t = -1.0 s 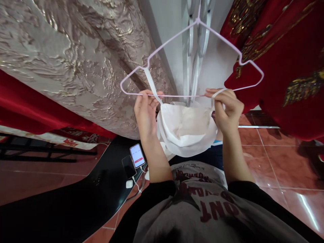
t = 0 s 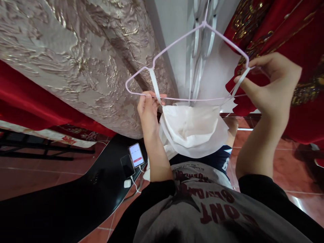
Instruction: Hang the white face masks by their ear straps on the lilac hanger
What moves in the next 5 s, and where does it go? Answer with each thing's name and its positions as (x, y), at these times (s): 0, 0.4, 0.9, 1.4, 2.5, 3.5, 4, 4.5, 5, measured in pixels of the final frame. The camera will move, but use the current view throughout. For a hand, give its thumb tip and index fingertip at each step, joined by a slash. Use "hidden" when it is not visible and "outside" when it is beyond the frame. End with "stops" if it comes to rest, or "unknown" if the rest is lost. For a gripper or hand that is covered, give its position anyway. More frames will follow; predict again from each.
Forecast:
white face mask bundle with straps: (192, 130) (191, 129) (189, 131) (177, 125) (195, 124) (178, 128) (187, 126) (181, 127) (184, 127)
left hand: (148, 89)/(154, 98) (150, 91)/(157, 98) (151, 96)/(156, 99) (124, 88)/(122, 84) (145, 90)/(151, 97) (119, 105)/(103, 98) (122, 82)/(102, 66) (120, 86)/(117, 75) (140, 70)/(133, 57)
right hand: (232, 82)/(242, 67) (200, 103)/(195, 95) (194, 106)/(189, 99) (192, 108)/(187, 99) (283, 60)/(282, 51) (213, 98)/(210, 94) (216, 98)/(214, 92) (213, 99)/(210, 92) (214, 99)/(212, 93)

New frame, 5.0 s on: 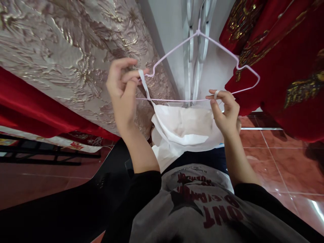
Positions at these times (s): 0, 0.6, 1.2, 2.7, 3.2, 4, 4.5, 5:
lilac wire hanger: (196, 74) (196, 74) (195, 73) (198, 72) (199, 72) (194, 73) (189, 73) (193, 73)
white face mask bundle with straps: (183, 130) (186, 130) (188, 130) (186, 127) (187, 128) (187, 131) (181, 128) (191, 131)
left hand: (139, 78)/(132, 66) (153, 86)/(147, 82) (158, 93)/(157, 96) (163, 102)/(154, 101) (163, 100)/(161, 101) (131, 71)/(147, 71) (147, 93)/(153, 94) (154, 95)/(162, 98)
right hand: (212, 101)/(209, 95) (209, 103)/(208, 97) (209, 105)/(206, 98) (192, 106)/(188, 99) (192, 107)/(188, 100) (192, 108)/(187, 102) (190, 111)/(183, 101) (229, 87)/(229, 82)

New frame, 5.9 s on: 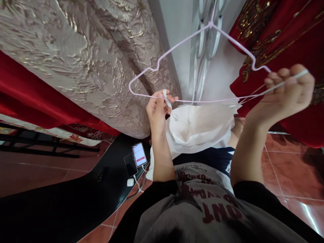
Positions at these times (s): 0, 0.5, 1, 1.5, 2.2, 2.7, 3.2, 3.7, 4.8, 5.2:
white face mask bundle with straps: (199, 127) (189, 132) (180, 129) (188, 128) (192, 131) (203, 125) (196, 129) (192, 127) (181, 126) (192, 130)
left hand: (161, 91)/(167, 92) (166, 93)/(170, 93) (125, 96)/(126, 85) (159, 72)/(160, 76) (155, 88)/(162, 94) (153, 88)/(160, 95) (154, 89)/(160, 95) (156, 91)/(163, 95) (140, 93)/(145, 93) (156, 91)/(163, 97)
right hand: (286, 85)/(288, 73) (203, 104)/(206, 88) (214, 101)/(214, 87) (212, 102)/(213, 89) (229, 99)/(226, 91) (275, 77)/(284, 68) (247, 73)/(258, 64) (194, 108)/(192, 100) (197, 108)/(192, 98) (229, 95)/(243, 77)

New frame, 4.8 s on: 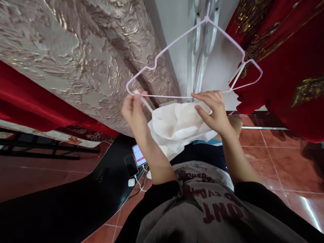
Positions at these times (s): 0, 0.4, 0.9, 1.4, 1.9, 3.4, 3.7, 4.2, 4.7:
lilac wire hanger: (200, 68) (200, 66) (204, 66) (207, 65) (208, 65) (207, 66) stops
white face mask bundle with straps: (180, 125) (192, 129) (193, 126) (198, 129) (184, 126) (204, 124) (205, 123) (201, 123) (194, 127)
left hand: (137, 92)/(142, 92) (153, 90)/(161, 96) (155, 90)/(161, 98) (158, 91)/(163, 98) (131, 97)/(133, 97) (154, 90)/(157, 97) (153, 91)/(156, 98) (153, 92)/(156, 99) (150, 90)/(154, 98)
right hand: (196, 106)/(190, 96) (228, 91)/(242, 73) (247, 62)/(250, 53) (238, 87)/(237, 82) (211, 95)/(209, 97) (270, 84)/(280, 71) (275, 69)/(284, 55) (261, 69)/(267, 57) (237, 72)/(244, 62)

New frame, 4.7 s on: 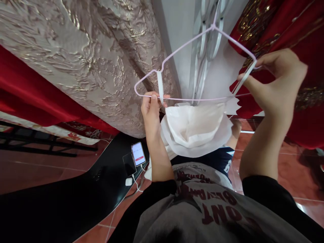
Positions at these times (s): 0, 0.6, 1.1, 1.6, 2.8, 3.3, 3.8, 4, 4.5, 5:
lilac wire hanger: (209, 71) (210, 70) (207, 72) (202, 71) (205, 71) (209, 70) (210, 72) (211, 72) (210, 72) (212, 70)
white face mask bundle with straps: (195, 128) (191, 128) (191, 126) (186, 127) (205, 129) (186, 127) (188, 130) (192, 129) (191, 129) (200, 127)
left hand: (155, 90)/(158, 99) (158, 96)/(165, 99) (125, 63)/(146, 61) (157, 91)/(162, 91) (160, 91)/(165, 95) (158, 98)/(156, 93) (154, 73)/(164, 74) (171, 66)/(168, 78) (161, 92)/(159, 92) (162, 91)/(167, 98)
right hand: (238, 78)/(245, 68) (198, 105)/(193, 98) (197, 108)/(193, 98) (193, 112)/(189, 100) (305, 87)/(302, 82) (210, 99)/(218, 85) (215, 99)/(221, 86) (215, 100)/(221, 87) (212, 103)/(218, 89) (263, 94)/(266, 83)

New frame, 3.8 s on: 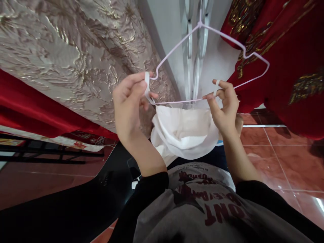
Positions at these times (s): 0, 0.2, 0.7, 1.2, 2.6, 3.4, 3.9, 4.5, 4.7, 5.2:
lilac wire hanger: (200, 70) (200, 70) (201, 70) (201, 67) (199, 67) (200, 68) (199, 69) (195, 69) stops
white face mask bundle with straps: (183, 131) (188, 130) (188, 129) (197, 126) (195, 125) (188, 126) (184, 125) (187, 129) (189, 128) (192, 123)
left hand: (142, 77)/(152, 78) (158, 68)/(159, 80) (154, 95)/(152, 96) (154, 94)/(161, 101) (150, 94)/(158, 102) (158, 100)/(161, 105) (118, 84)/(127, 78) (148, 93)/(157, 104) (148, 93)/(156, 103) (145, 93)/(153, 105)
right hand: (209, 97)/(214, 83) (209, 98)/(214, 84) (206, 101)/(211, 86) (260, 86)/(261, 74) unknown

